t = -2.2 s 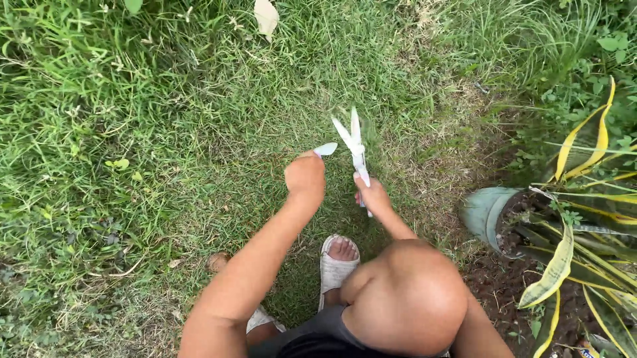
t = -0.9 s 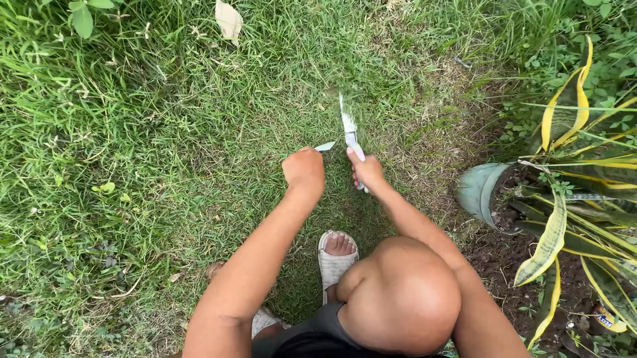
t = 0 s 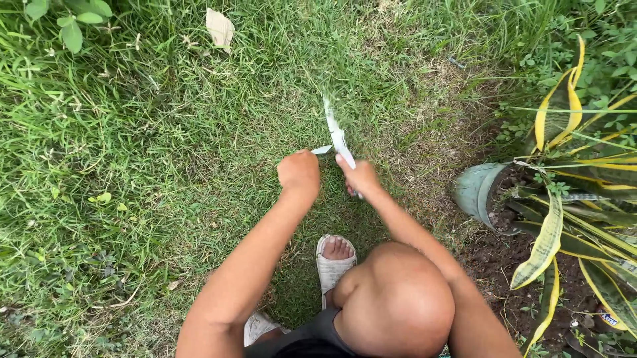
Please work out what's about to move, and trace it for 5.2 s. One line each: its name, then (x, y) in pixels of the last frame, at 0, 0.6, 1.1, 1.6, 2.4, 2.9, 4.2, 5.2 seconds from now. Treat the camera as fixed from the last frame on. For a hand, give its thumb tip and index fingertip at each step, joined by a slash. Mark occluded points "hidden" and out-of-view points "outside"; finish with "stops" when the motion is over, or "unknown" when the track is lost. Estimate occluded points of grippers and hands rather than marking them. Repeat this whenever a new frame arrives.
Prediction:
grass shears with lilac handles: (338, 139) (361, 149) (361, 145) (354, 131) (356, 119) (380, 164) (367, 132) (383, 143)
small metal garden trowel: (320, 150) (326, 151) (327, 144) (332, 140) (340, 131) (344, 141) (345, 141) (360, 146)
left hand: (304, 166)/(300, 159) (308, 172)/(302, 158) (308, 160)/(304, 155) (317, 158)/(308, 141) (329, 146)/(319, 134) (335, 155)/(327, 144) (335, 154)/(328, 140) (344, 162)/(335, 147)
right hand: (339, 158)/(344, 175) (360, 163)/(358, 178) (360, 159)/(361, 176) (351, 139)/(355, 160) (355, 137)/(360, 155) (380, 181)/(375, 195) (363, 141)/(362, 157) (382, 158)/(379, 176)

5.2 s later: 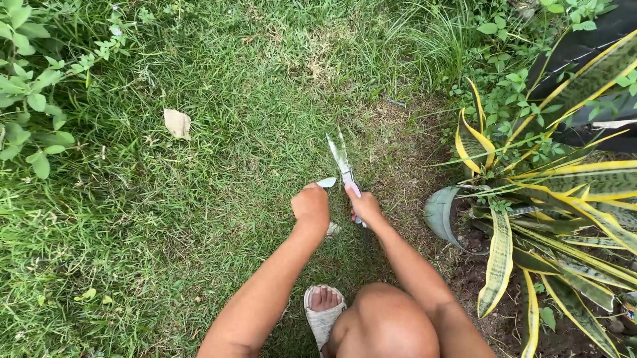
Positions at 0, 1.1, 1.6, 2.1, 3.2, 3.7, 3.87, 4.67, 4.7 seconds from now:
grass shears with lilac handles: (346, 174) (338, 161) (335, 181) (328, 179) (295, 194) (270, 184) (272, 190) (261, 194) (261, 199)
small metal garden trowel: (324, 183) (310, 179) (299, 189) (265, 179) (260, 211) (253, 208) (255, 208) (267, 246) (266, 246)
left hand: (313, 201)/(303, 189) (300, 191)/(296, 189) (288, 206)/(281, 202) (257, 196)/(253, 202) (255, 235)/(250, 234) (256, 224)/(239, 220) (255, 224)/(241, 221) (258, 266)/(250, 260) (258, 267)/(252, 261)
right hand: (349, 188)/(351, 204) (338, 177)/(341, 185) (341, 194)/(346, 207) (333, 195)/(339, 204) (303, 206)/(314, 219) (276, 194)/(284, 204) (278, 201)/(292, 215) (270, 209)/(286, 218) (270, 212)/(288, 222)

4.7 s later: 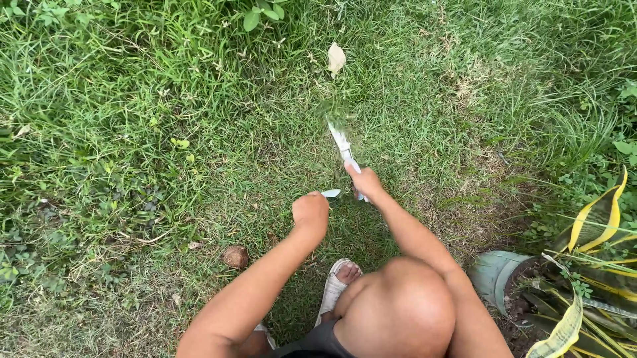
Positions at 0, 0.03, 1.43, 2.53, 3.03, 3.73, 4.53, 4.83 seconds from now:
grass shears with lilac handles: (345, 151) (344, 154) (372, 169) (373, 143) (368, 151) (382, 129) (376, 110) (379, 122)
small metal garden trowel: (329, 194) (329, 194) (332, 171) (347, 160) (349, 158) (355, 148) stops
left hand: (313, 206)/(309, 197) (313, 206)/(310, 199) (315, 186)/(310, 176) (331, 182)/(322, 168) (332, 174)/(327, 168) (338, 167)/(331, 154) (337, 159)/(329, 151) (332, 161)/(327, 155)
right hand: (347, 167)/(352, 184) (345, 169)/(352, 188) (379, 182)/(378, 192) (375, 157)/(379, 168) (377, 168)/(384, 183) (382, 144)/(382, 156) (374, 120)/(378, 138) (380, 137)/(388, 155)

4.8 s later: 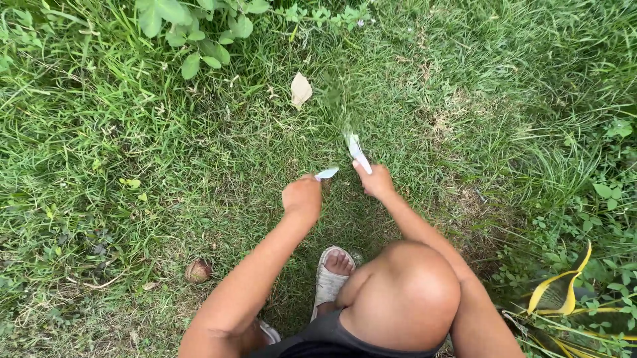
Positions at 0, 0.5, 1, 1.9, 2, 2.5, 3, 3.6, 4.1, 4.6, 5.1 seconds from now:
grass shears with lilac handles: (355, 148) (383, 177) (362, 180) (370, 164) (366, 172) (380, 165) (378, 166) (368, 146) (351, 130) (372, 137) (365, 122)
small metal garden trowel: (325, 174) (327, 137) (316, 199) (331, 196) (328, 191) (341, 174) (335, 164) (336, 163) (335, 153) (344, 133) (348, 135)
left hand: (307, 188)/(302, 181) (307, 155)/(305, 154) (299, 209)/(297, 205) (317, 207)/(310, 202) (312, 202)/(306, 197) (323, 186)/(318, 180) (317, 177)/(312, 170) (319, 175)/(311, 167) (319, 166)/(311, 158) (330, 144)/(326, 139) (337, 147)/(328, 139)
right hand: (356, 164)/(363, 180) (381, 203)/(390, 200) (368, 203)/(376, 204) (373, 180)/(376, 196) (371, 188)/(376, 206) (384, 176)/(380, 187) (380, 180)/(381, 195) (368, 158)/(368, 172) (351, 141)/(356, 160) (374, 147)/(371, 161) (366, 134)/(368, 156)

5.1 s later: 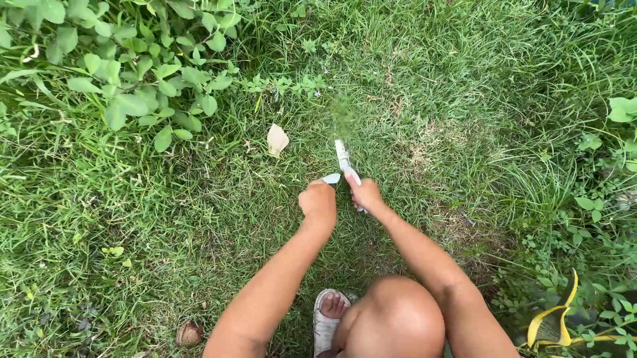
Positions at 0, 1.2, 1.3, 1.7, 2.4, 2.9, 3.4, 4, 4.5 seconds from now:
grass shears with lilac handles: (344, 164) (352, 161) (350, 154) (344, 160) (354, 182) (340, 163) (332, 152) (328, 153) (342, 191)
small metal garden trowel: (329, 179) (325, 171) (328, 172) (327, 172) (317, 177) (303, 172) (305, 171) (304, 172) (302, 176)
left hand: (321, 191)/(311, 185) (316, 189)/(313, 184) (321, 190)/(315, 182) (320, 186)/(307, 176) (304, 194)/(299, 191) (302, 188)/(292, 181) (302, 186)/(293, 180) (301, 190)/(290, 182) (298, 195)/(285, 189)
right hand: (347, 176)/(353, 195) (352, 174)/(353, 187) (349, 162)/(350, 178) (350, 170)/(355, 189) (362, 213)/(372, 210) (343, 174)/(345, 186) (334, 164)/(339, 180) (329, 167)/(334, 181) (354, 200)/(351, 213)

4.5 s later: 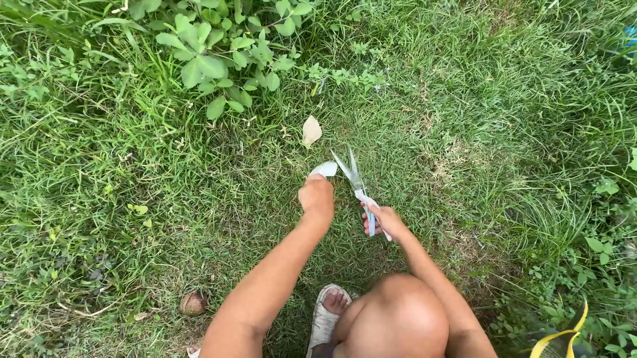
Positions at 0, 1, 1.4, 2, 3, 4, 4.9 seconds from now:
grass shears with lilac handles: (359, 191) (356, 183) (338, 175) (356, 185) (331, 179) (326, 197) (340, 212)
small metal garden trowel: (324, 170) (307, 179) (303, 180) (308, 151) (309, 203) (303, 223) (302, 235)
left hand: (318, 187)/(306, 179) (296, 194)/(285, 190) (293, 196)/(283, 194) (288, 168)/(285, 165) (293, 225)/(284, 216) (287, 246)/(280, 237) (286, 258)/(278, 246)
right hand: (370, 202)/(364, 214) (361, 196)/(361, 209) (341, 187)/(348, 203) (358, 202)/(360, 208) (336, 194)/(343, 209) (333, 213)/(347, 226) (349, 229)/(361, 242)

